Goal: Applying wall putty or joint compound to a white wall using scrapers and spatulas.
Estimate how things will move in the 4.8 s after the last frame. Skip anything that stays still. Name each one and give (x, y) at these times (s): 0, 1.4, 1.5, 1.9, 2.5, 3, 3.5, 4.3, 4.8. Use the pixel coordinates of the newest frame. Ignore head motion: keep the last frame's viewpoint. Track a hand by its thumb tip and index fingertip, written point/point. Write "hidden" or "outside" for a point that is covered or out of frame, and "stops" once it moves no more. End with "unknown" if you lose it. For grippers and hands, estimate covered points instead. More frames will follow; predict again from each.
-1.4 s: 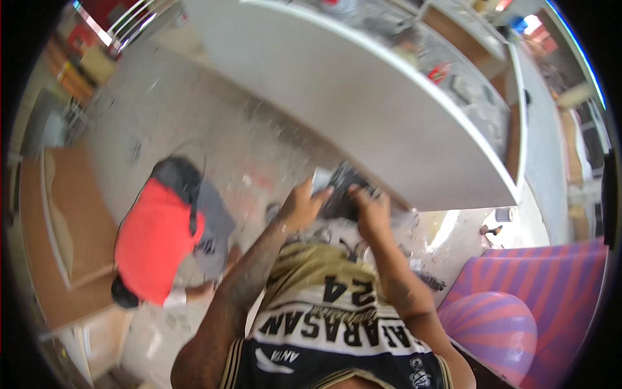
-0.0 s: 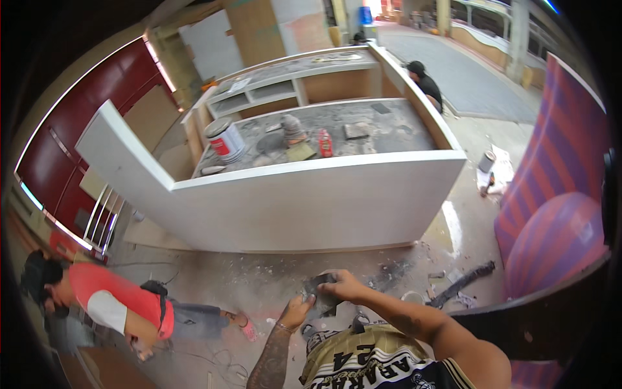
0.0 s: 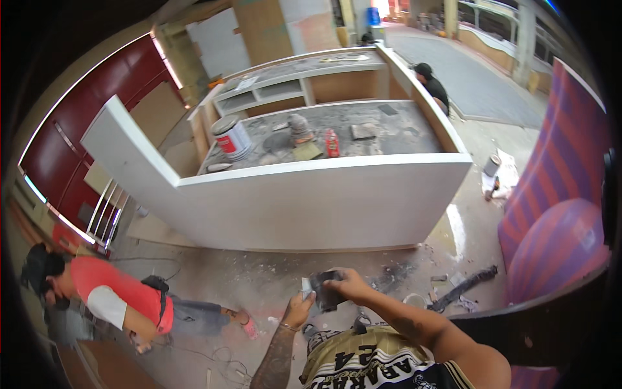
plain metal scraper blade: (307, 287) (286, 285) (287, 286) (274, 286) (271, 297) (261, 298) (274, 297) (271, 299) (265, 305)
metal scraper with black grip: (328, 290) (308, 291) (302, 294) (299, 294) (284, 305) (277, 311) (282, 311) (274, 309) (268, 311)
left hand: (314, 296)/(318, 297) (295, 293)/(292, 290) (292, 297)/(291, 294) (282, 295)/(282, 291) (275, 311)/(274, 307) (269, 308)/(265, 300) (275, 310)/(275, 304) (271, 306)/(277, 305) (267, 312)/(273, 310)
right hand: (327, 287)/(325, 284) (306, 287)/(309, 282) (298, 293)/(301, 286) (296, 291)/(298, 286) (281, 301)/(283, 298) (275, 307)/(277, 302) (278, 307)/(282, 303) (269, 304)/(272, 302) (263, 305)/(266, 304)

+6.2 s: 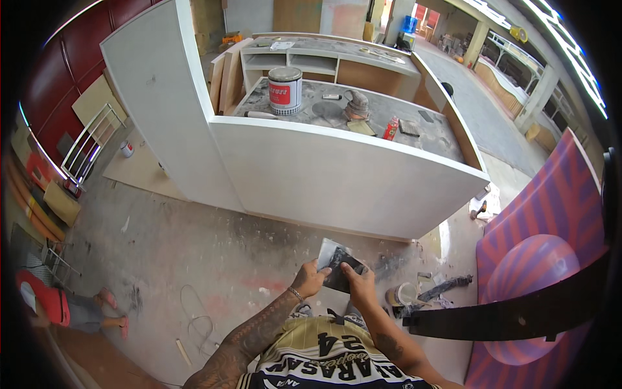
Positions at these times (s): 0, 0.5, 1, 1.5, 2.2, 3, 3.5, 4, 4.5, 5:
plain metal scraper blade: (328, 254) (326, 259) (299, 255) (334, 260) (324, 265) (321, 271) (313, 281) (321, 285) (309, 281) (320, 275)
metal scraper with black grip: (345, 271) (379, 218) (363, 266) (357, 266) (346, 261) (331, 274) (326, 274) (338, 272) (325, 276) (349, 267)
left hand: (330, 271)/(327, 264) (322, 269)/(324, 265) (296, 263)/(297, 263) (298, 263)/(304, 256) (310, 262)/(313, 259) (314, 267)/(317, 258) (312, 282)/(323, 260) (315, 297)/(327, 268) (312, 289)/(319, 267) (315, 280)/(320, 261)
right hand: (344, 264)/(343, 262) (375, 232)/(376, 218) (370, 262)/(365, 262) (361, 264)/(363, 259) (350, 260)/(350, 261) (333, 276)/(331, 266) (333, 282)/(330, 268) (336, 279)/(336, 271) (328, 282)/(329, 278) (348, 268)/(350, 264)

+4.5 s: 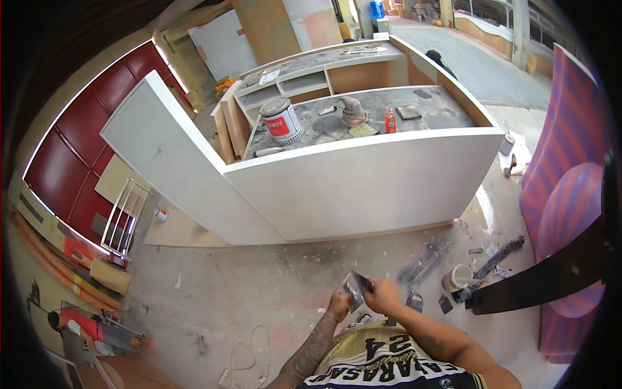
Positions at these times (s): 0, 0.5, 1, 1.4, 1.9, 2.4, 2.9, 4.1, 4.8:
plain metal scraper blade: (352, 293) (361, 284) (355, 268) (344, 261) (351, 268) (364, 270) (420, 266) (405, 265) (442, 285)
metal scraper with black grip: (363, 284) (386, 270) (386, 290) (387, 262) (380, 274) (382, 273) (440, 263) (449, 299) (464, 292)
left hand: (355, 299)/(359, 276) (357, 290)/(358, 271) (359, 279)/(358, 261) (346, 266)/(339, 252) (349, 277)/(340, 267) (360, 273)/(364, 269) (413, 251)/(421, 252) (407, 259)/(405, 262) (440, 285)/(440, 283)
right hand: (366, 290)/(367, 285) (384, 271)/(386, 267) (385, 275)/(393, 287) (393, 261)/(395, 266) (389, 284)/(384, 274) (390, 281)/(387, 269) (445, 263)/(444, 263) (461, 291)/(458, 297) (470, 278)/(472, 277)

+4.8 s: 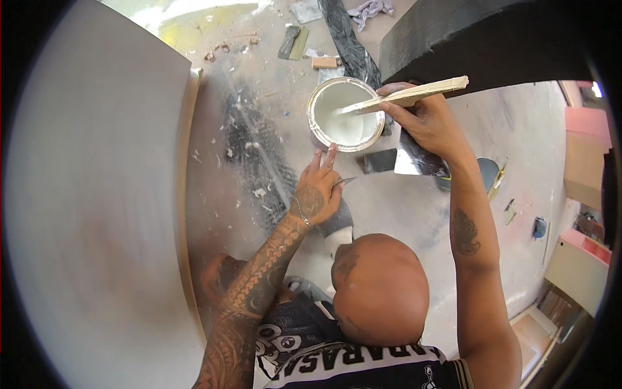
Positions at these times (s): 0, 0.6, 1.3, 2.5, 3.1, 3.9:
plain metal scraper blade: (344, 181) (321, 155) (332, 124) (137, 352) (99, 363) (133, 348)
metal scraper with black grip: (418, 156) (505, 195) (407, 169) outside (86, 355) hidden
wooden stirring stick: (403, 96) (489, 102) (412, 96) (447, 177) stops
left hand: (340, 186)/(336, 182) (305, 147)/(306, 148) (321, 118)/(319, 111) (127, 358)/(124, 346) (92, 370)/(86, 352) (128, 360)/(122, 348)
right hand: (383, 107)/(380, 97) (499, 105)/(489, 88) (403, 110)/(414, 106) outside (107, 345)/(89, 375) unknown

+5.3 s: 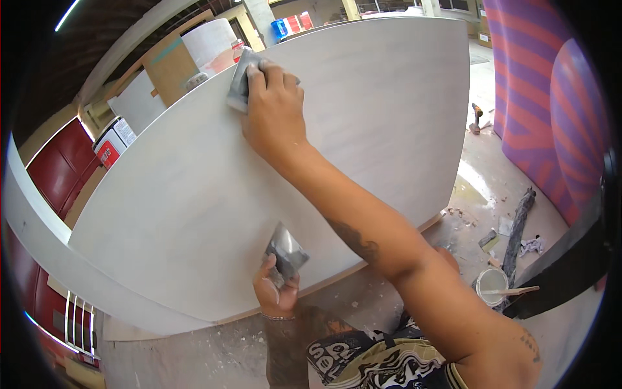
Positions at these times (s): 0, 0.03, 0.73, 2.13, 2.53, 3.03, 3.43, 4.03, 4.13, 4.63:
plain metal scraper blade: (287, 253) (283, 252) (311, 236) (291, 239) (313, 227) (299, 218) (335, 249) (327, 246) (327, 245) (311, 255)
metal scraper with black grip: (250, 83) (246, 91) (245, 48) (278, 91) (367, 206) (424, 131) (413, 41) (400, 41) (371, 44) (308, 112)
left hand: (273, 258)/(274, 250) (269, 257)/(271, 248) (289, 240)/(294, 232) (275, 245)/(279, 236) (293, 224)/(299, 218) (285, 217)/(295, 211) (316, 245)/(323, 238) (309, 243)/(316, 237) (308, 244)/(314, 237) (297, 254)/(302, 247)
right hand: (257, 106)/(260, 72) (260, 115)/(255, 84) (281, 38)/(249, 44) (288, 113)/(276, 81) (387, 219)/(362, 204) (436, 151)/(415, 131) (410, 55)/(417, 36) (402, 57)/(400, 34) (377, 62)/(375, 37) (328, 116)/(324, 94)

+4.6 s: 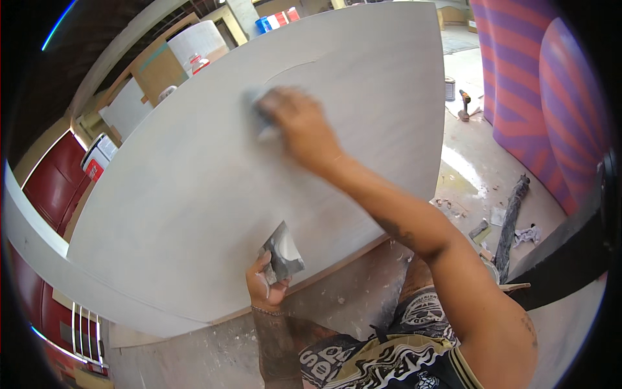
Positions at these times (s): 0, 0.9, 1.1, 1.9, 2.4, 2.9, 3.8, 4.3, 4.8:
plain metal scraper blade: (282, 253) (271, 240) (283, 222) (317, 229) (306, 235) (276, 240) (282, 249) (267, 254) (263, 237)
metal scraper with black grip: (262, 112) (251, 185) (332, 223) (391, 39) (395, 37) (245, 129) (380, 38) (228, 177) (394, 96)
left hand: (267, 252)/(273, 244) (259, 243)/(266, 237) (264, 228)/(273, 218) (315, 238)/(318, 220) (297, 245)/(296, 234) (257, 249)/(262, 237) (266, 251)/(272, 242) (254, 260)/(258, 251) (248, 241)/(255, 230)
right hand: (284, 113)/(277, 92) (278, 195)/(248, 178) (349, 233)/(329, 216) (392, 54)/(397, 36) (393, 53)/(393, 31) (261, 148)/(241, 127) (378, 56)/(380, 29) (246, 186)/(222, 170) (394, 118)/(389, 95)

